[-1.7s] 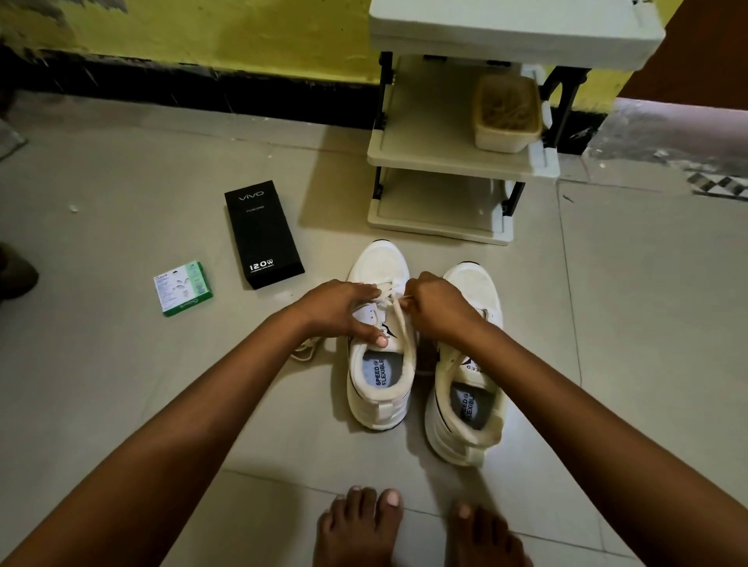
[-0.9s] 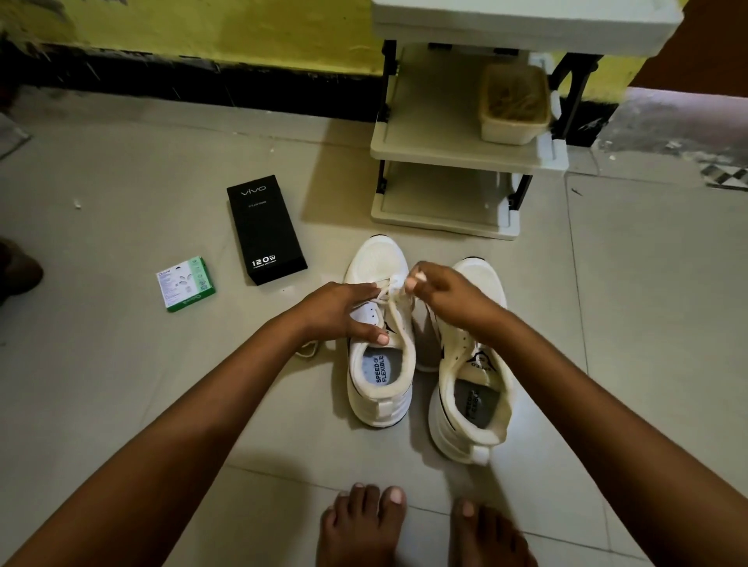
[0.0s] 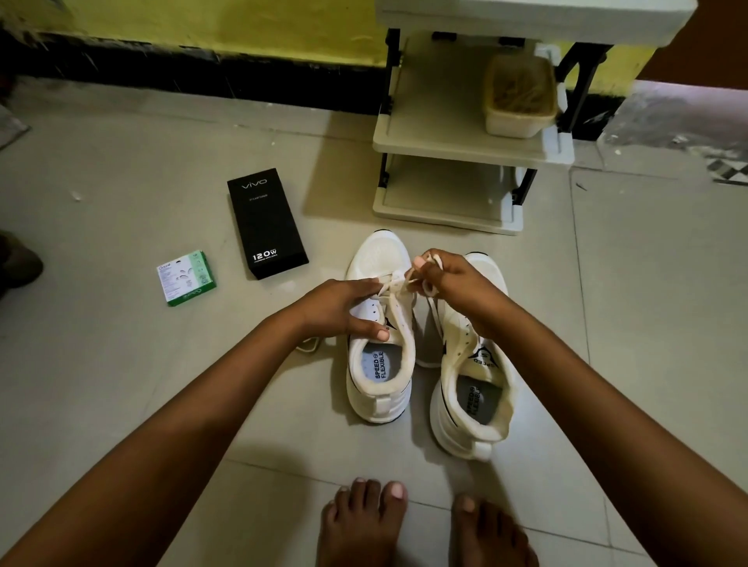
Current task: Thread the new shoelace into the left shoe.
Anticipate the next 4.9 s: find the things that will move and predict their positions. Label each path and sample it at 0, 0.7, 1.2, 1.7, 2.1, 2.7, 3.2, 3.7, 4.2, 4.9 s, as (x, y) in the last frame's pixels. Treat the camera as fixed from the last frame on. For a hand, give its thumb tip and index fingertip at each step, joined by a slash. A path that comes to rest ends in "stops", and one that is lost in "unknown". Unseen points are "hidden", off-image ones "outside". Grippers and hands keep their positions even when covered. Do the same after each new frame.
white shoelace: (413, 278) (408, 309) (401, 295) (409, 284) (400, 245) (393, 278) (385, 281) (389, 281) (383, 295) (381, 297)
left hand: (387, 332)/(381, 279) (381, 332)/(379, 277) (383, 330)/(379, 277) (380, 331)/(380, 278) (409, 279)/(419, 266) (343, 263)/(347, 272) (363, 266)/(373, 255) (382, 299)/(371, 281) (341, 310)/(360, 297) (350, 300)/(371, 298)
right hand: (411, 256)/(408, 275) (412, 333)/(423, 339) (410, 294)/(406, 282) (419, 253)/(410, 253) (419, 186)/(397, 188) (455, 260)/(450, 264) (403, 274)/(392, 253) (393, 272)/(392, 276) (376, 295)/(379, 301) (373, 295)/(374, 297)

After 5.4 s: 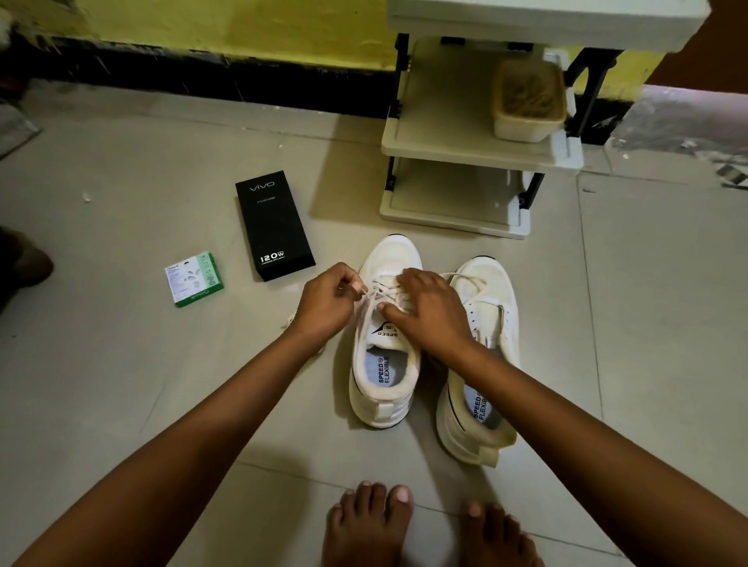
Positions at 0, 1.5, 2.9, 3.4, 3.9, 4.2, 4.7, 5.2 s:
white shoelace: (381, 291) (376, 287) (374, 291) (372, 294) (399, 298) (403, 305) stops
left hand: (352, 282)/(360, 287) (379, 291)/(378, 285) (375, 286)/(370, 292) (337, 268)/(350, 279) (385, 301)/(396, 301) (390, 309)/(402, 305) (399, 307)/(402, 296) (390, 308)/(404, 299)
right hand: (380, 305)/(398, 277) (374, 321)/(394, 271) (376, 329)/(396, 273) (376, 331)/(399, 272) (414, 325)/(412, 322) (409, 324)/(410, 318) (402, 324)/(394, 317) (408, 311)/(406, 313)

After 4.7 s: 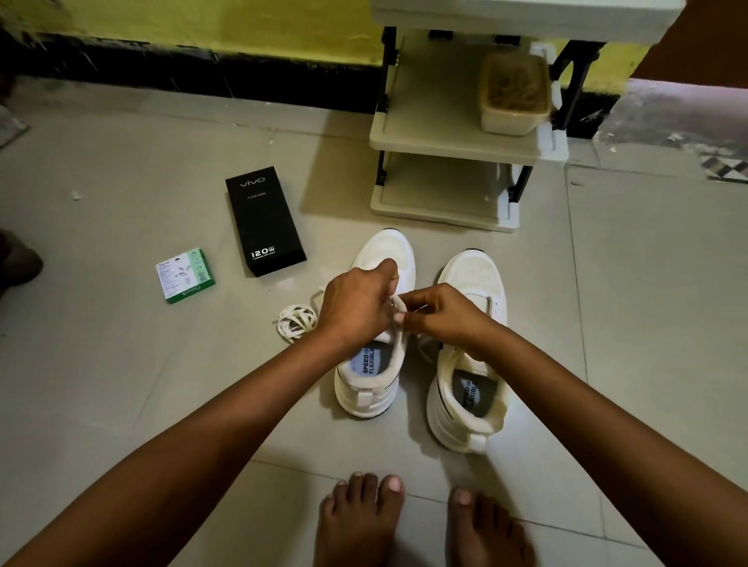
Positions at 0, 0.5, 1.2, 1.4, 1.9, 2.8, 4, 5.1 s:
white shoelace: (394, 302) (396, 301) (404, 293) (395, 298) (396, 293) (401, 274) (389, 294) (403, 251)
left hand: (389, 300)/(391, 288) (380, 300)/(393, 291) (392, 327)/(383, 277) (392, 327)/(383, 276) (392, 326)/(383, 277) (393, 326)/(385, 283) (380, 325)/(379, 277) (371, 255)/(379, 279)
right hand: (392, 316)/(383, 309) (397, 304)/(396, 305) (417, 271)/(415, 276) (408, 303)/(416, 301) (403, 283)/(412, 284) (414, 253)/(408, 258) (402, 293)/(399, 293) (445, 213)/(429, 194)

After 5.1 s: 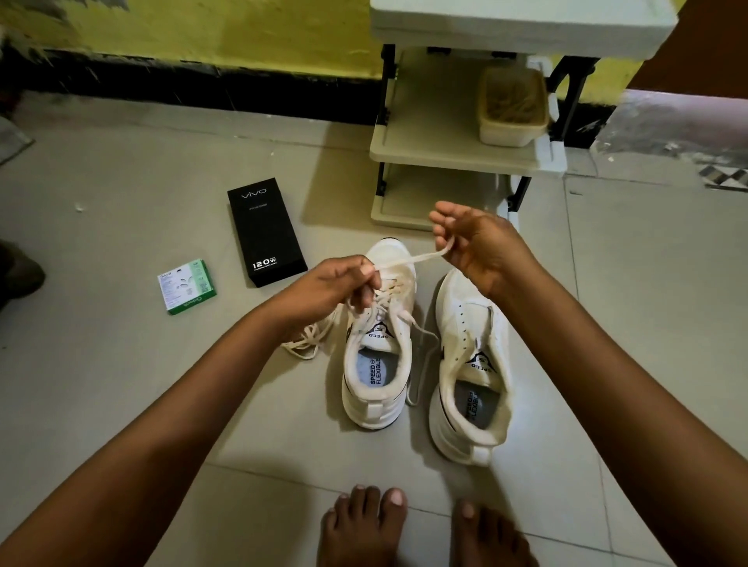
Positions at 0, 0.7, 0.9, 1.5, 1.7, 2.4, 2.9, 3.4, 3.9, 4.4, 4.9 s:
white shoelace: (403, 262) (383, 294) (379, 292) (372, 301) (368, 303) (369, 303) (367, 301) (373, 307) (369, 302) (372, 308) (351, 278)
left hand: (372, 266)/(380, 290) (366, 281)/(380, 277) (375, 292)/(368, 282) (347, 318)/(362, 312) (348, 319)/(361, 312) (353, 313)/(366, 307) (341, 274)/(349, 281) (360, 296)/(351, 302) (347, 265)/(350, 269) (362, 309)/(374, 300) (352, 240)/(354, 243)
right hand: (445, 225)/(429, 206) (391, 295)/(385, 270) (384, 294)/(382, 295) (374, 310)/(377, 314) (368, 311)/(372, 314) (371, 313)/(372, 318) (373, 321)/(382, 291) (367, 323)/(380, 286) (369, 327)/(380, 291) stops

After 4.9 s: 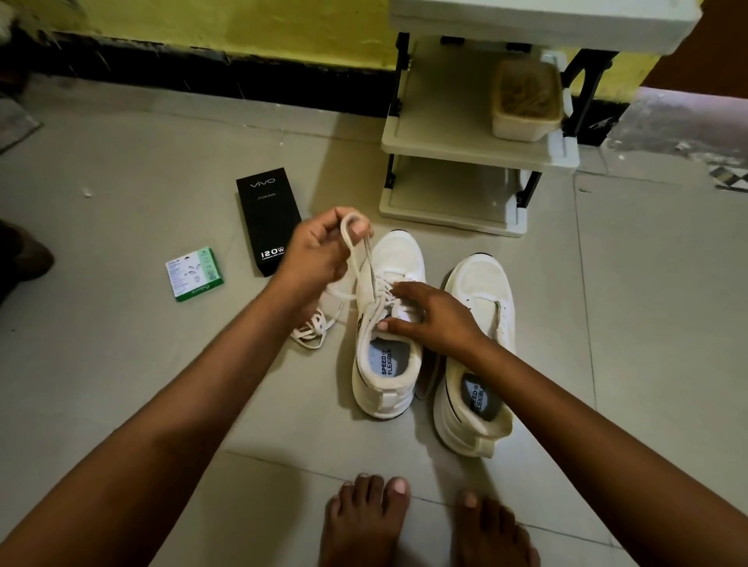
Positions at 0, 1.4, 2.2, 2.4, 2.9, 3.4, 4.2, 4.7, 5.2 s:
white shoelace: (362, 269) (371, 291) (387, 292) (397, 301) (409, 311) (409, 315) (406, 305) (422, 312) (418, 294)
left hand: (364, 231)/(367, 233) (369, 269)/(389, 238) (380, 285)/(385, 283) (389, 304)/(393, 304) (401, 303)/(397, 306) (405, 319)/(405, 313) (392, 345)/(389, 294) stops
right hand: (377, 322)/(388, 285) (381, 287)/(377, 276) (393, 320)/(409, 316) (411, 314)/(414, 321) (415, 319)/(413, 315) (415, 313)/(411, 311) (422, 313)/(423, 311) (472, 197)/(466, 214) (422, 266)/(416, 286)

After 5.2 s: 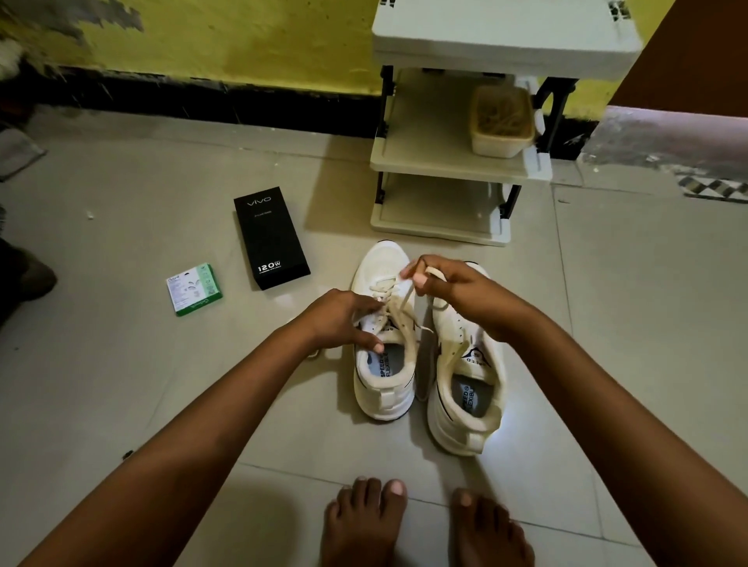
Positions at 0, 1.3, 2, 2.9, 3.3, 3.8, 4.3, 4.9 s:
white shoelace: (407, 298) (401, 281) (414, 276) (384, 294) (385, 299) (383, 306) (369, 314) (370, 312)
left hand: (384, 346)/(381, 299) (384, 301)/(398, 285) (397, 291)/(427, 287) (374, 289)/(377, 286) (377, 303)/(381, 285) (356, 318)/(362, 318) (359, 317)/(362, 315) (361, 314)/(370, 312)
right hand: (409, 271)/(405, 291) (404, 237)/(385, 228) (405, 245)/(401, 219) (389, 294)/(391, 279) (389, 299)/(391, 302) (394, 324)/(396, 329) (366, 319)/(373, 324) (368, 326)/(372, 333)

